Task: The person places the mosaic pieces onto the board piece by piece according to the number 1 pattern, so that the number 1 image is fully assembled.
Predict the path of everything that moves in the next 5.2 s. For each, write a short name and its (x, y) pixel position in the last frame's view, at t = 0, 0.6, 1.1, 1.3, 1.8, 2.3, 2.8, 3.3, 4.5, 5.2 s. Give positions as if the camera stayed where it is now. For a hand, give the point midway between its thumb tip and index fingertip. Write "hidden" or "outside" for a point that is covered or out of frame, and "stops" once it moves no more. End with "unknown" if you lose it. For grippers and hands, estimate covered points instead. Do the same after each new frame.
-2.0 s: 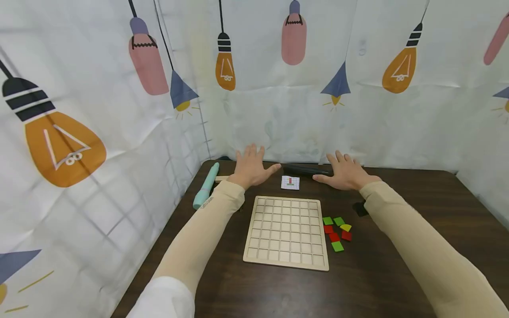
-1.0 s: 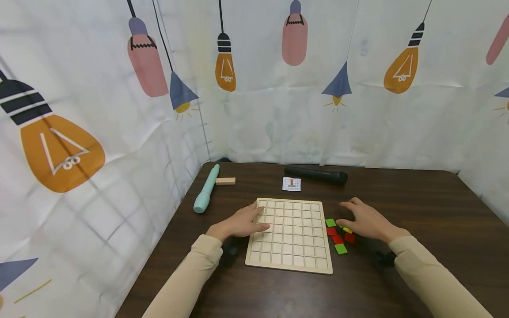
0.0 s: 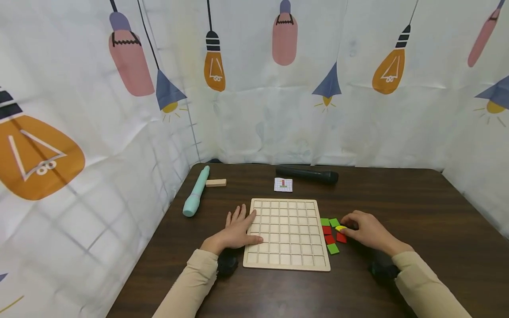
yellow mosaic tile: (340, 228) (343, 226) (332, 218) (321, 211) (299, 207) (284, 207) (277, 211) stops
right hand: (335, 230) (338, 230) (328, 222) (317, 215) (293, 209) (279, 210) (270, 213) (270, 214) (276, 212) (309, 212)

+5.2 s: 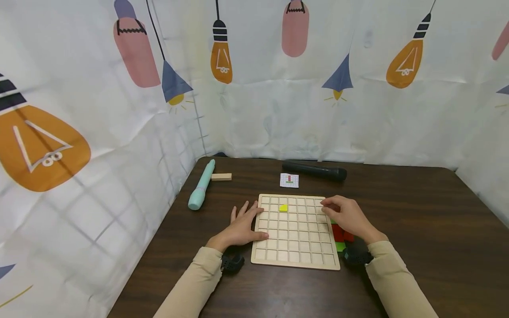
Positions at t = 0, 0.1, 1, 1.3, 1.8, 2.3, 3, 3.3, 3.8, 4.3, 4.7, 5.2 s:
red mosaic tile: (348, 237) (348, 237) (348, 237) (348, 235) (347, 235) (348, 226) (321, 216) (312, 217) (308, 219) (300, 211) (296, 209) (293, 208)
right hand: (316, 209) (320, 211) (344, 229) (341, 236) (342, 239) (343, 231) (317, 221) (307, 222) (302, 224) (294, 216) (290, 212) (287, 211)

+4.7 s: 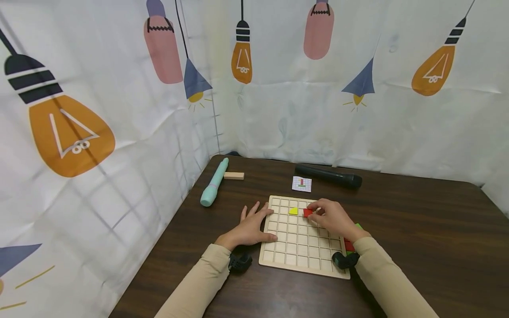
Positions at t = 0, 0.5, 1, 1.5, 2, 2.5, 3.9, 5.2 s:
red mosaic tile: (349, 247) (349, 247) (349, 247) (349, 247) (349, 247) (349, 247) (349, 247) (358, 239)
right hand: (301, 216) (298, 215) (298, 214) (297, 215) (297, 214) (298, 214) (343, 246) (353, 242)

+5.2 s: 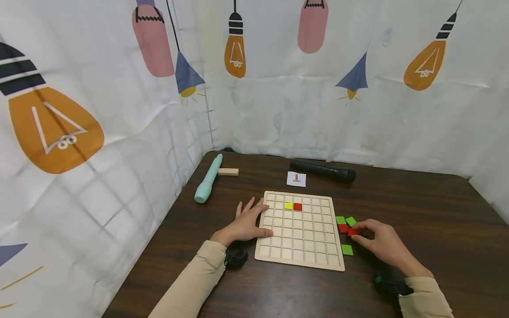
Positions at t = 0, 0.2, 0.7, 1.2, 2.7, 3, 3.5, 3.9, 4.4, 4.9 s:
red mosaic tile: (352, 232) (348, 225) (327, 226) (314, 221) (299, 216) stops
right hand: (347, 236) (341, 229) (320, 230) (307, 226) (291, 220) (292, 219) (290, 217) (290, 218) (291, 218) (304, 221)

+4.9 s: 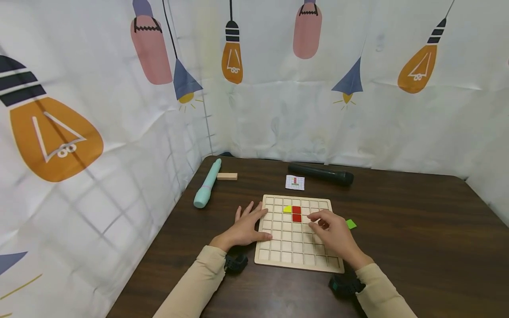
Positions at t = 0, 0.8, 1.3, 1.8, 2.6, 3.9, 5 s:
red mosaic tile: (343, 231) (343, 231) (343, 231) (342, 230) (343, 232) (324, 227) (300, 225)
right hand: (302, 224) (338, 226) (341, 230) (339, 234) (340, 236) (320, 232) (294, 228)

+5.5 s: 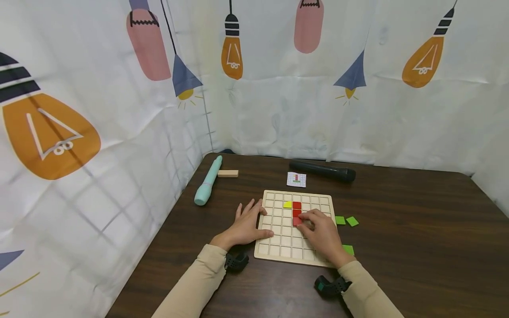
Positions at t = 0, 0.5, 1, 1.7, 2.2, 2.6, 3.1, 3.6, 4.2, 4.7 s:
green mosaic tile: (352, 221) (352, 221) (352, 221) (352, 221) (352, 221) (352, 221) (352, 221) (353, 221) (356, 218) (342, 215)
right hand: (291, 224) (291, 224) (292, 224) (298, 224) (295, 230) (311, 221) (346, 219) (348, 224) (353, 221) (339, 218)

